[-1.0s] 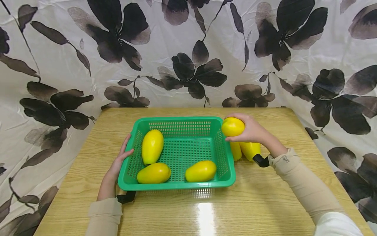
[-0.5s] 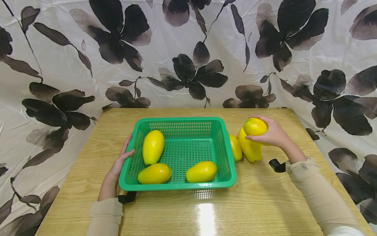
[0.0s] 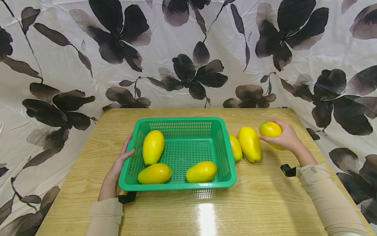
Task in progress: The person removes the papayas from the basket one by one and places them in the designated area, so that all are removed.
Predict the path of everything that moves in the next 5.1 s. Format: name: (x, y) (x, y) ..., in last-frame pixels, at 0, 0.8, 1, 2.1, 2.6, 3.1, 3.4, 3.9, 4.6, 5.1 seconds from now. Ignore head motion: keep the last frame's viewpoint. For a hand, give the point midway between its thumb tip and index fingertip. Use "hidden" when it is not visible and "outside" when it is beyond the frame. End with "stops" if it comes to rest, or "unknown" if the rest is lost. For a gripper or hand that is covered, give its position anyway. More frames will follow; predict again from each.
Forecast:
yellow papaya: (273, 134) (273, 142) (272, 144) (270, 147) (268, 147) (267, 150) stops
right hand: (257, 128) (259, 136) (258, 139) (256, 142) (256, 141) (258, 138) (260, 135) (253, 130) (236, 130) (221, 138)

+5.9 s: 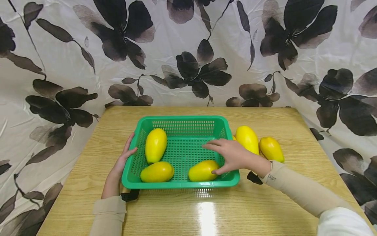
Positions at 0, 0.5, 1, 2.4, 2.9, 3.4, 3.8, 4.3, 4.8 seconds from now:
yellow papaya: (204, 171) (204, 171) (203, 172) (203, 167) (206, 165) (212, 157) (219, 152) (230, 149) (240, 148)
right hand: (202, 158) (198, 166) (197, 170) (197, 167) (197, 165) (203, 157) (209, 153) (220, 148) (230, 147)

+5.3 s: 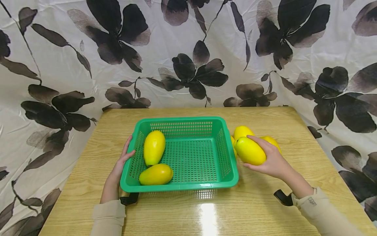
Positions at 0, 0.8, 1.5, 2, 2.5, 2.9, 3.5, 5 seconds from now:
yellow papaya: (250, 151) (250, 165) (242, 176) (241, 178) (241, 178) (245, 175) stops
right hand: (240, 150) (239, 163) (230, 173) (228, 174) (228, 174) (230, 172) (231, 162) (190, 134)

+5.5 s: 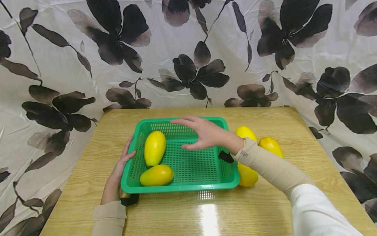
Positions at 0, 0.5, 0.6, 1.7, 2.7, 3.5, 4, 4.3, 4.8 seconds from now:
yellow papaya: (155, 148) (155, 148) (155, 148) (155, 148) (155, 152) (162, 146) (166, 140) (173, 137) (193, 134)
right hand: (171, 135) (158, 138) (156, 139) (150, 153) (150, 155) (157, 148) (161, 142) (168, 140) (186, 136)

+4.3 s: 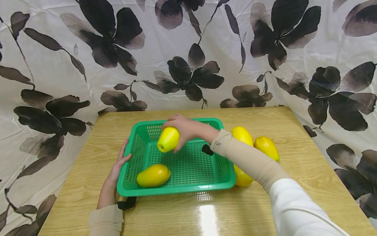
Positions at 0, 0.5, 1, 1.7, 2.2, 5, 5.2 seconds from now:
yellow papaya: (168, 139) (188, 135) (210, 135) (241, 139) (254, 146) (259, 169) (264, 169)
right hand: (163, 142) (181, 138) (201, 138) (231, 141) (245, 147) (247, 160) (244, 157)

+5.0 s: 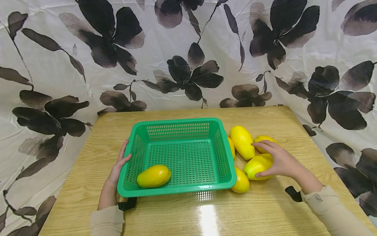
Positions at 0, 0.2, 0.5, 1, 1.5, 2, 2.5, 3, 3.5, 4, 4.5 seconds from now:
right hand: (247, 160) (244, 157) (238, 149) (221, 144) (202, 142) (183, 141) (160, 147) (146, 161) (143, 175) (141, 181) (144, 181)

